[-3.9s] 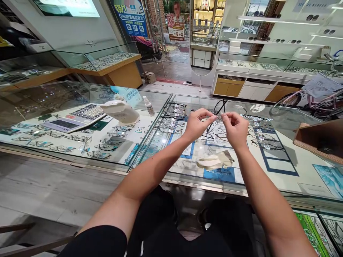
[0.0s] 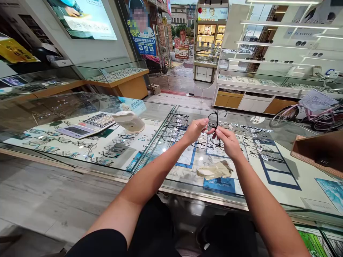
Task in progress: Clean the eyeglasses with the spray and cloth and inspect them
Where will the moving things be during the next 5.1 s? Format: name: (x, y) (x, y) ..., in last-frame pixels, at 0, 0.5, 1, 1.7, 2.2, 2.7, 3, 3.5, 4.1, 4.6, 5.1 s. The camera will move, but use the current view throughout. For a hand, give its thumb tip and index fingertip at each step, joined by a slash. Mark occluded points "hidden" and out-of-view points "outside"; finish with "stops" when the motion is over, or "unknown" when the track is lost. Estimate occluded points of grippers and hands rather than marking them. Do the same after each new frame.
black-framed eyeglasses: (215, 128) (214, 129) (225, 122) (233, 120) (239, 118) stops
small spray bottle: (203, 126) (202, 127) (207, 133) (211, 135) (217, 163) (205, 149) (197, 139) (154, 110) (154, 118) stops
cream cleaning cloth: (215, 170) (215, 170) (215, 170) (215, 170) (215, 170) (215, 170) (215, 170) (215, 170) (215, 170) (227, 171) (213, 153)
left hand: (209, 118)/(204, 130) (207, 117)/(205, 130) (217, 127)/(208, 138) (216, 120)/(214, 141) (223, 171)/(213, 162) (220, 173)/(211, 163) (200, 143)/(198, 146) (160, 113)/(158, 112) (158, 121)/(150, 113) (223, 177)/(223, 168) (209, 155)/(210, 155)
right hand: (215, 130)/(209, 135) (215, 130)/(208, 135) (226, 123)/(218, 124) (235, 120)/(227, 119) (243, 117)/(234, 116) (242, 116)/(235, 116) (243, 116)/(236, 116) (241, 118)/(234, 117) (240, 118)/(234, 118) (241, 118)/(234, 118) (243, 117)/(235, 117)

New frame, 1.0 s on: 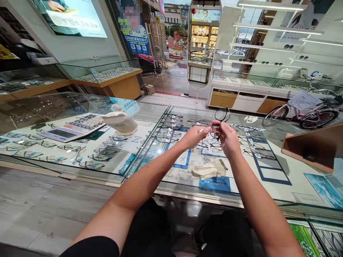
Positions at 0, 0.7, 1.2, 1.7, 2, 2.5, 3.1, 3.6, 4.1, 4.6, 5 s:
black-framed eyeglasses: (219, 122) (226, 120) (233, 118) (232, 118) (233, 118) (232, 120) stops
small spray bottle: (202, 133) (205, 135) (212, 163) (199, 148) (190, 138) (147, 111) (147, 119) stops
cream cleaning cloth: (210, 169) (210, 169) (210, 169) (210, 169) (210, 169) (210, 169) (210, 169) (222, 170) (208, 153) (214, 154) (211, 163)
left hand: (211, 127)/(202, 138) (209, 120)/(209, 141) (218, 171)/(208, 162) (215, 172)/(206, 163) (194, 144)/(192, 146) (153, 114)/(151, 113) (151, 122)/(143, 114) (219, 176)/(218, 167) (204, 155)/(205, 155) (206, 148)/(211, 148) (207, 144)/(201, 152)
right hand: (220, 123)/(212, 124) (229, 119)/(221, 119) (236, 116)/(227, 116) (236, 116)/(228, 116) (236, 116)/(230, 116) (235, 118)/(228, 117) stops

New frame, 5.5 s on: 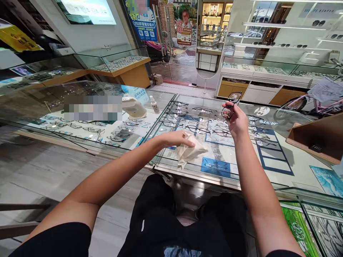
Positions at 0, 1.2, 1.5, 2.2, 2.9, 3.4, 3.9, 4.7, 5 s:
black-framed eyeglasses: (231, 105) (223, 107) (219, 109) (206, 118) stops
cream cleaning cloth: (190, 151) (202, 121) (198, 112) (189, 108) (193, 104) (196, 104) (198, 102) (197, 102) (195, 105)
left hand: (195, 146)/(193, 145) (205, 111)/(204, 113) (205, 103)/(203, 106) (204, 106)/(198, 103) (205, 104)/(204, 113) (208, 109)/(205, 113) (206, 108)/(203, 106) (207, 111)/(205, 114) (207, 108)/(206, 114)
right hand: (234, 103)/(227, 103) (226, 106)/(219, 107) (222, 107)/(215, 109) (206, 117)/(200, 121) (206, 117)/(200, 122) (205, 118)/(199, 123) (206, 118)/(200, 122) (207, 117)/(201, 123) (204, 120)/(199, 125)

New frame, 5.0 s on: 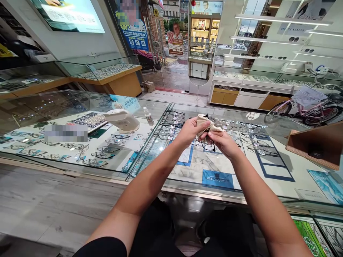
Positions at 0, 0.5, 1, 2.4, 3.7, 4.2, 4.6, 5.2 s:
black-framed eyeglasses: (207, 132) (207, 132) (219, 126) (217, 127) (224, 118) (235, 134) (223, 138) (215, 115)
cream cleaning cloth: (207, 125) (206, 124) (202, 127) (212, 145) (206, 136) (203, 144) (204, 150) (208, 132)
left hand: (211, 121)/(208, 127) (210, 121)/(207, 125) (202, 110)/(204, 117) (217, 132)/(215, 135) (208, 120)/(208, 128) (205, 123)/(209, 131) (207, 129)/(211, 140) (209, 120)/(212, 127)
right hand: (208, 133)/(202, 139) (208, 132)/(203, 138) (222, 125)/(213, 129) (224, 132)/(214, 134) (226, 120)/(223, 122) (241, 138)/(237, 139) (231, 143)/(237, 148) (217, 117)/(218, 121)

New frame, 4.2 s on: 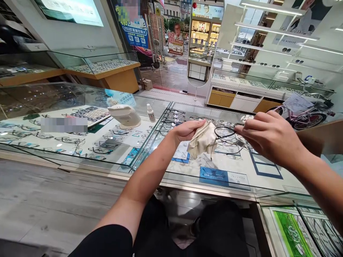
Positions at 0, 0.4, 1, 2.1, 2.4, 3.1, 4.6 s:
black-framed eyeglasses: (234, 131) (223, 134) (216, 113) (213, 118) (216, 117) (216, 117) (228, 112)
cream cleaning cloth: (203, 140) (205, 145) (209, 129) (207, 129) (210, 131) (210, 132) (203, 126)
left hand: (206, 121)/(210, 129) (208, 126)/(211, 136) (211, 117)/(213, 125) (211, 117)/(210, 126) (216, 125)/(213, 126) (216, 126)/(214, 126) (201, 110)/(203, 121)
right hand: (239, 134)/(235, 135) (230, 138)/(235, 143) (218, 116)/(218, 119) (214, 119)/(214, 121) (217, 118)/(216, 118) (217, 118)/(216, 118) (229, 114)/(228, 115)

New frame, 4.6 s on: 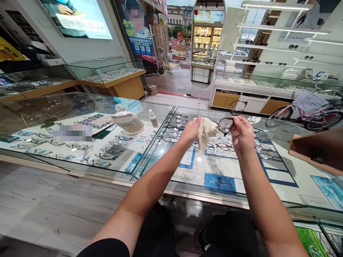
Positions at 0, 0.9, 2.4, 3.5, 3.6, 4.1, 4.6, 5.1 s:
black-framed eyeglasses: (232, 116) (201, 136) (210, 133) (213, 134) (212, 134) (231, 120) (237, 119) (234, 118)
cream cleaning cloth: (206, 131) (187, 142) (199, 140) (201, 136) (201, 136) (205, 139) (216, 165) (214, 165)
left hand: (204, 114)/(206, 125) (195, 115)/(200, 128) (208, 129)/(206, 131) (216, 126)/(206, 131) (214, 122)/(203, 132) (215, 126)/(207, 137) (232, 161)/(228, 161) (224, 141)/(218, 142)
right hand: (234, 118)/(233, 119) (206, 140)/(200, 137) (212, 131)/(210, 134) (212, 131)/(214, 137) (213, 131)/(214, 136) (233, 117)/(233, 123) (239, 115)/(237, 121) (237, 115)/(235, 120)

